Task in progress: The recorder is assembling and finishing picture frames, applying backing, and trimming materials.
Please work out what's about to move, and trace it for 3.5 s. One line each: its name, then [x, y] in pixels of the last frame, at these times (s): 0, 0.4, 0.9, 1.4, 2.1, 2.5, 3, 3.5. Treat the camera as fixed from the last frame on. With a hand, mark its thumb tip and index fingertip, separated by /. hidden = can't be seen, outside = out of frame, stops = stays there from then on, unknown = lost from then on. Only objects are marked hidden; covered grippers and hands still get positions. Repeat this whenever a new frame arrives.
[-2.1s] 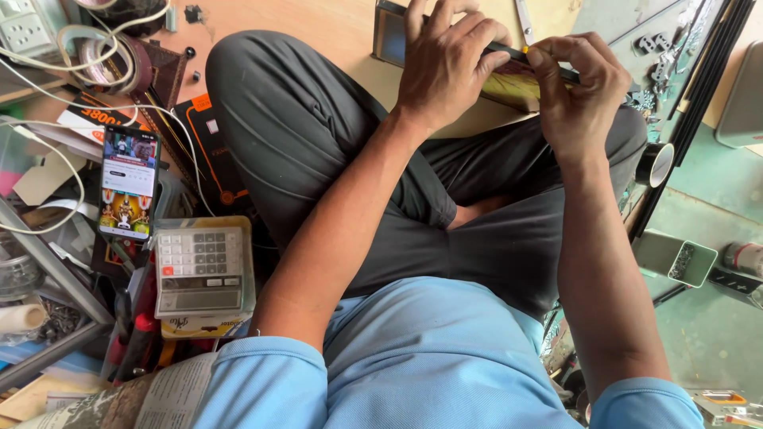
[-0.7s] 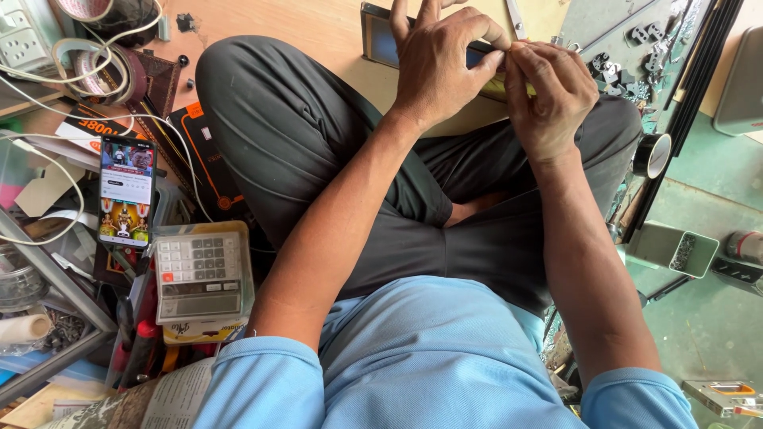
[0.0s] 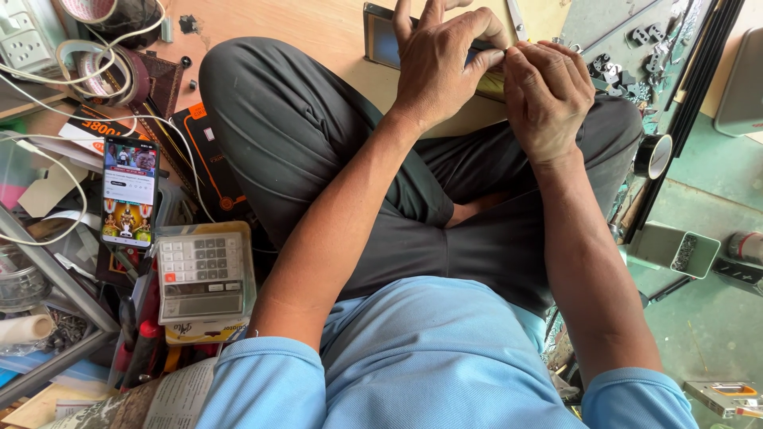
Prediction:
right hand: [511, 56]/[509, 47] [516, 57]/[518, 59] [525, 39]/[523, 46] [508, 49]/[511, 56] [504, 50]/[513, 56] [545, 65]/[541, 75] [600, 206]/[618, 194] [590, 200]/[599, 190]

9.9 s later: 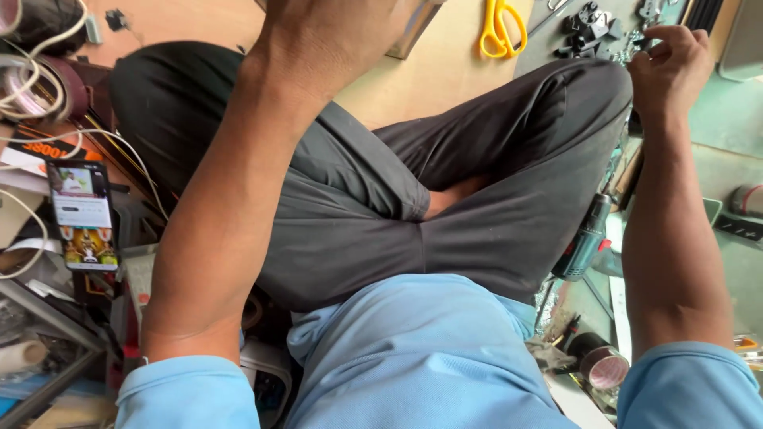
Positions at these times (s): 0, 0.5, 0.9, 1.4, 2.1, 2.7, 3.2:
black-edged picture frame with colorful portrait: hidden [376, 17] [395, 33] [380, 45] [387, 50] [391, 47] [383, 53]
small black metal frame bracket: hidden [662, 62] [610, 69] [514, 69] [511, 67] [507, 60] [498, 71]
right hand: [646, 67]/[649, 44] [658, 64]/[665, 59] [596, 76]/[600, 58] [530, 100]/[513, 35] [520, 82]/[519, 60] [500, 79]/[504, 51] [519, 118]/[563, 71]

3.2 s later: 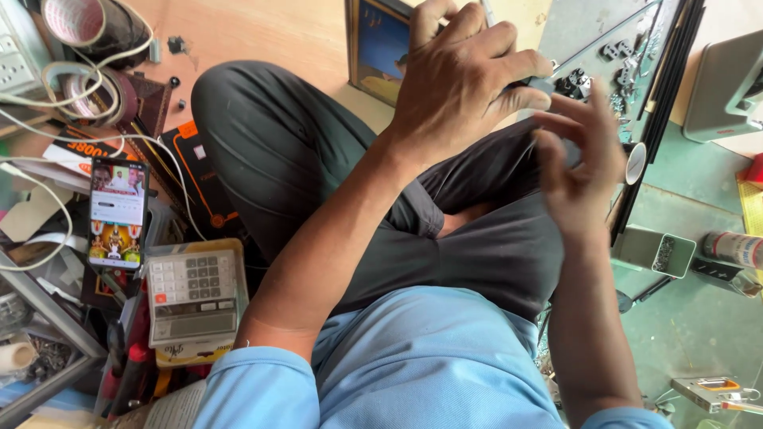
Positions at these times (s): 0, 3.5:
black-edged picture frame with colorful portrait: [439, 62] [429, 89]

